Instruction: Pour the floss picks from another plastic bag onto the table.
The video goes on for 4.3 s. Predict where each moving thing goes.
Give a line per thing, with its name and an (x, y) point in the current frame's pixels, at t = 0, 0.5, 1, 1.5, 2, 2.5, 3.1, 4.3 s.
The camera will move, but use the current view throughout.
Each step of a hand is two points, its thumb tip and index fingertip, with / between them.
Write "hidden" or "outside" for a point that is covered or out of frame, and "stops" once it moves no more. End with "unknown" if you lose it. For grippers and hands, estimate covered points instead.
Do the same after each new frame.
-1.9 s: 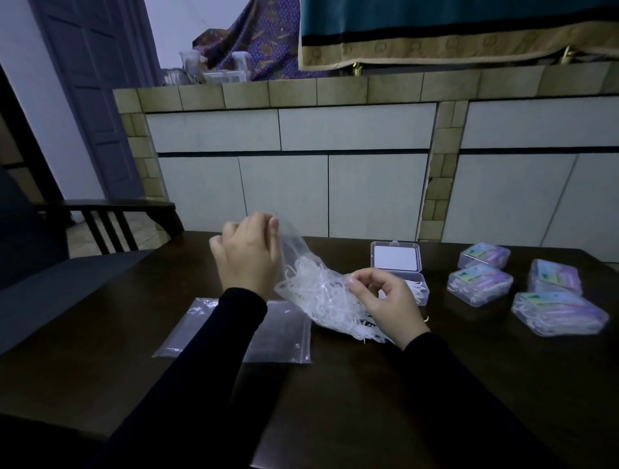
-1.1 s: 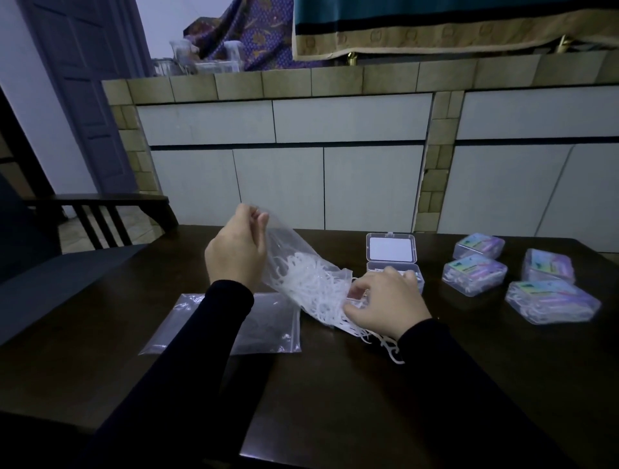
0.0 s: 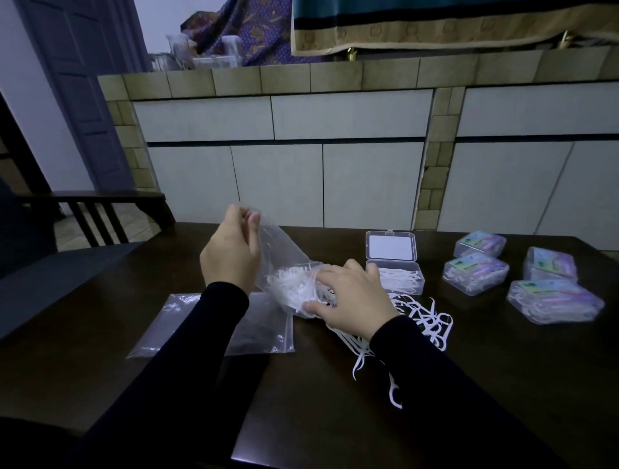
clear plastic zip bag: (285, 263) (281, 264) (280, 265) (279, 263) (280, 266) (274, 257) (272, 264) (297, 245)
pile of white floss picks: (334, 305) (353, 330) (354, 332) (378, 324) (366, 335) (391, 324) (380, 332) (372, 329)
left hand: (253, 213)/(249, 219) (249, 215)/(245, 222) (249, 216)/(245, 222) (258, 217)/(254, 224) (239, 215)/(235, 220) (238, 211)/(236, 217) (231, 217)/(230, 224) (254, 222)/(252, 221)
right hand: (302, 296)/(310, 277) (334, 300)/(336, 277) (322, 300)/(322, 285) (284, 302)/(300, 289) (319, 297)/(325, 295) (315, 291)/(291, 274) (310, 277)/(309, 283) (344, 225)/(345, 232)

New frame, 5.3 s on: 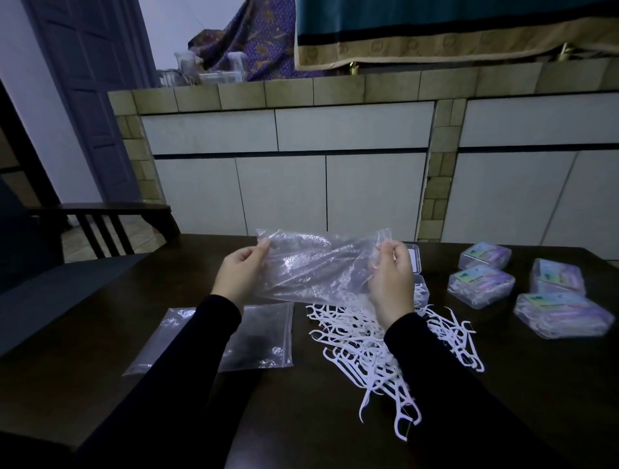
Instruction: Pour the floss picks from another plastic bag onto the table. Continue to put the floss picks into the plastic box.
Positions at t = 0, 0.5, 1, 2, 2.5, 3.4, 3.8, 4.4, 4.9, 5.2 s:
clear plastic zip bag: (319, 267) (317, 266) (307, 272) (246, 310) (241, 316) (234, 313) stops
white floss pick: hidden hidden hidden hidden hidden hidden hidden (356, 303) (372, 262) (389, 270)
white floss pick: hidden hidden hidden hidden hidden hidden hidden (404, 305) (414, 278) (417, 281)
left hand: (268, 238)/(274, 250) (266, 250)/(272, 254) (247, 233)/(254, 258) (249, 293)/(243, 277) (235, 301)/(230, 283) (357, 299)/(371, 290) (370, 316)/(372, 298) (364, 302)/(367, 303) (368, 260)/(371, 265) (380, 268)/(378, 273)
right hand: (388, 240)/(373, 245) (386, 243)/(372, 249) (371, 244)/(359, 253) (249, 312)/(255, 290) (248, 318)/(263, 292) (370, 315)/(382, 305) (382, 326)/(390, 304) (393, 314)/(400, 311) (420, 279)/(422, 280) (417, 285)/(419, 289)

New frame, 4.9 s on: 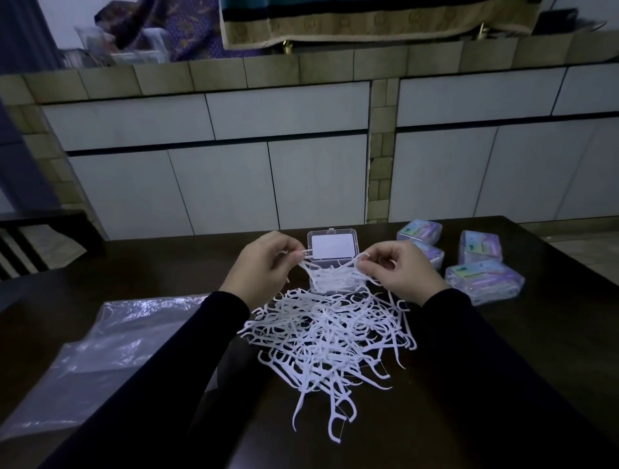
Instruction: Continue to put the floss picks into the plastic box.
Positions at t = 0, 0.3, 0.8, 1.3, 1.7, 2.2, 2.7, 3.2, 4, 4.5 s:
white floss pick: (304, 253) (323, 259) (319, 228) (320, 222) (342, 243) (335, 259) (332, 266) hidden hidden hidden
white floss pick: (348, 264) (352, 266) (350, 250) (334, 252) (343, 262) hidden hidden hidden hidden hidden
left hand: (300, 251)/(302, 256) (314, 257)/(312, 263) (305, 237)/(309, 242) (305, 235)/(310, 240) (329, 246)/(331, 253) (328, 257)/(330, 257) (327, 265)/(331, 252) (353, 272)/(346, 264) (332, 260)/(336, 251) (327, 265)/(334, 257)
right hand: (354, 264)/(356, 265) (352, 270)/(354, 274) (356, 251)/(356, 254) (342, 246)/(343, 248) (355, 245)/(354, 247) (341, 288)/(350, 251) (339, 291)/(351, 250) (338, 289)/(349, 249) stops

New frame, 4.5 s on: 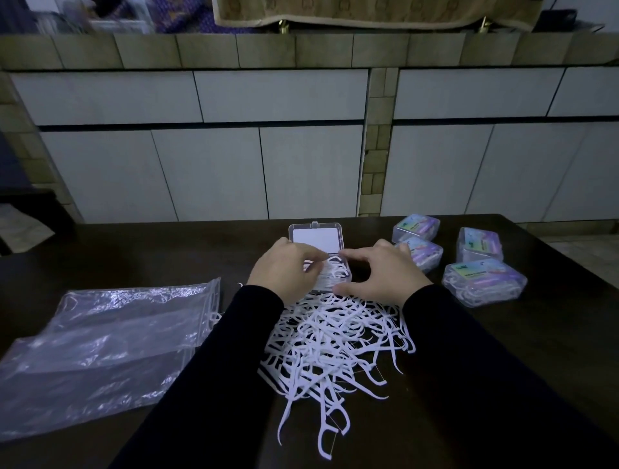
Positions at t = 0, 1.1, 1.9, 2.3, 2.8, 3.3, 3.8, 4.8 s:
white floss pick: hidden (291, 292) (301, 238) (282, 211) (302, 223) (314, 259) (313, 265) hidden
white floss pick: hidden (318, 292) (316, 265) (311, 252) hidden hidden hidden hidden
left hand: (320, 258)/(327, 251) (292, 297)/(294, 291) (296, 239)/(298, 235) (275, 215)/(272, 207) (297, 229)/(296, 227) (309, 250)/(306, 255) (309, 263)/(322, 260) (275, 247)/(279, 258)
right hand: (330, 284)/(339, 244) (318, 290)/(319, 292) (321, 268)/(324, 265) (316, 246)/(320, 240) (323, 272)/(336, 241) (326, 280)/(335, 242) stops

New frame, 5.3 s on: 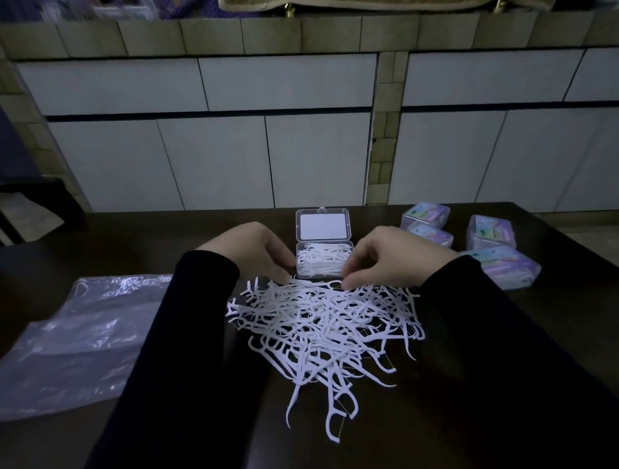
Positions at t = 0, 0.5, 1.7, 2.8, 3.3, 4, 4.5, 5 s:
white floss pick: hidden (309, 281) (299, 224) (339, 239) (344, 253) (358, 243) (349, 227) (337, 255)
white floss pick: hidden (338, 287) (356, 224) (355, 258) hidden hidden hidden hidden
left hand: (291, 281)/(298, 267) (310, 290)/(310, 284) (310, 223)/(305, 227) (334, 228)/(332, 229) (341, 246)/(345, 239) (362, 249)/(363, 231) (347, 237)/(349, 231) (342, 250)/(330, 243)
right hand: (337, 287)/(340, 279) (339, 293)/(337, 290) (350, 223)/(352, 220) (333, 259)/(345, 218) (340, 267)/(344, 232) (346, 265)/(346, 245) (339, 269)/(344, 238) (339, 268)/(346, 234)

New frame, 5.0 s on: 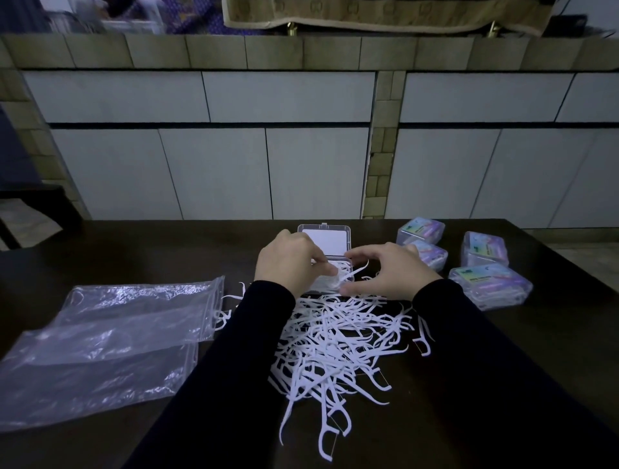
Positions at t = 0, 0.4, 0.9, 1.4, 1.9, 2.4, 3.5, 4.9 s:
left hand: (338, 264)/(327, 256) (366, 261)/(362, 256) (319, 247)/(322, 246) (308, 259)/(310, 262) (314, 252)/(329, 248) (339, 261)/(352, 259) (301, 261)/(301, 265) (299, 308)/(288, 295)
right hand: (335, 282)/(343, 247) (345, 282)/(341, 253) (335, 284)/(343, 249) (335, 283)/(343, 250) (335, 284)/(343, 249) (334, 282)/(341, 250) (334, 283)/(342, 249) (310, 309)/(317, 291)

